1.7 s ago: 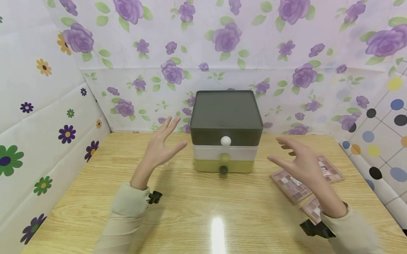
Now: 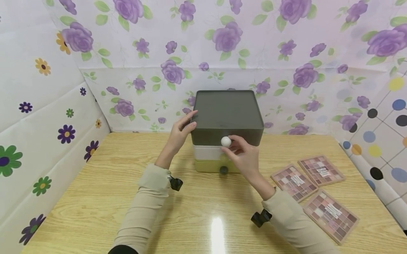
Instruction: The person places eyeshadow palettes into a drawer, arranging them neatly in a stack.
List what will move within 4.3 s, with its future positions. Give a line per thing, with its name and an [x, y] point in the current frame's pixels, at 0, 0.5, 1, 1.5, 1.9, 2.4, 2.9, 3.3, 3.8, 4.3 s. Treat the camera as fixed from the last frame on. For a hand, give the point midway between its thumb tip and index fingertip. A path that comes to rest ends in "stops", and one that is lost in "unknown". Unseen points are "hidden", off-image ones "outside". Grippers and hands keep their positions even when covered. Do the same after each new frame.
dark green drawer with white knob: [226, 137] [227, 138] [227, 141] [227, 143] [227, 145] [228, 148] [228, 150] [229, 152] [229, 154] [230, 157]
right hand: [223, 144] [223, 144] [224, 148] [224, 152] [224, 156] [223, 159] [224, 162] [225, 166] [226, 171] [227, 176]

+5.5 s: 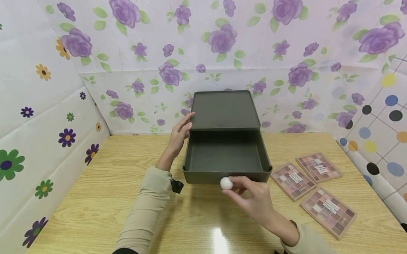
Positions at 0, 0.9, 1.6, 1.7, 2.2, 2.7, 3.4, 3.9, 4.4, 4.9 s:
right hand: [224, 184] [260, 180] [282, 166] [282, 167] [288, 168] [293, 177] [295, 182] [295, 178] [301, 173] [299, 170]

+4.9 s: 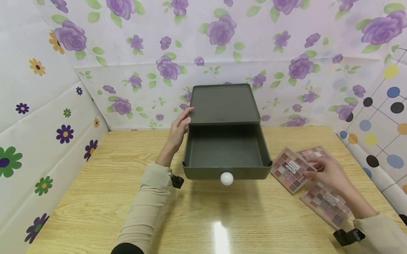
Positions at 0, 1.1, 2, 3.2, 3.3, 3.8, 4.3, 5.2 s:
pink eyeshadow palette with small white text: [293, 170] [301, 158] [309, 141] [260, 140] [256, 139] [235, 140] [218, 147] [208, 151]
right hand: [299, 164] [314, 150] [326, 130] [273, 124] [268, 123] [245, 123] [228, 128] [221, 135]

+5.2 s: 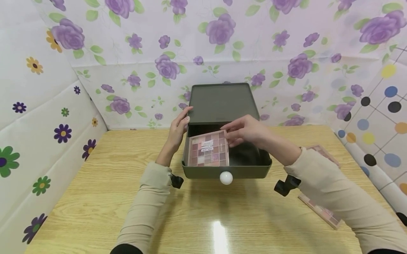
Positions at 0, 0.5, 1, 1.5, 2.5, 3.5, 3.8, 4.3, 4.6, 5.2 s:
right hand: [221, 134] [225, 143] [225, 144] [233, 134] [258, 134] [284, 135] [288, 139] [299, 145] [305, 149] [318, 156]

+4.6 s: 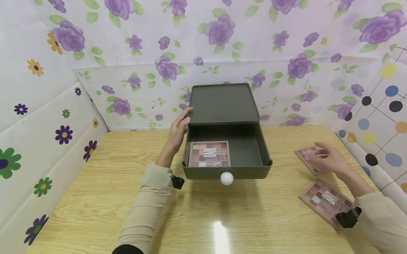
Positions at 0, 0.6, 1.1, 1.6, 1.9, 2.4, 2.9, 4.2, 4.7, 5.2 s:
pink eyeshadow palette labeled BACK: [317, 160] [317, 160] [315, 159] [318, 157] [318, 156] [320, 153] [322, 155] [310, 149] [310, 147] [295, 147]
right hand: [306, 149] [319, 156] [322, 164] [324, 161] [322, 160] [330, 151] [334, 150] [335, 142] [338, 140] [329, 135]

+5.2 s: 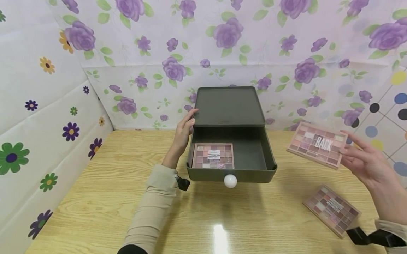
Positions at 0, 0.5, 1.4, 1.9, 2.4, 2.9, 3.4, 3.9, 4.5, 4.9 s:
pink eyeshadow palette labeled BACK: [317, 145] [306, 141] [271, 142] [255, 142] [243, 141] [228, 141] [216, 145] [212, 149] [213, 154] [214, 155]
right hand: [336, 140] [324, 134] [286, 131] [268, 131] [256, 127] [243, 128] [229, 131] [225, 137] [226, 146] [229, 145]

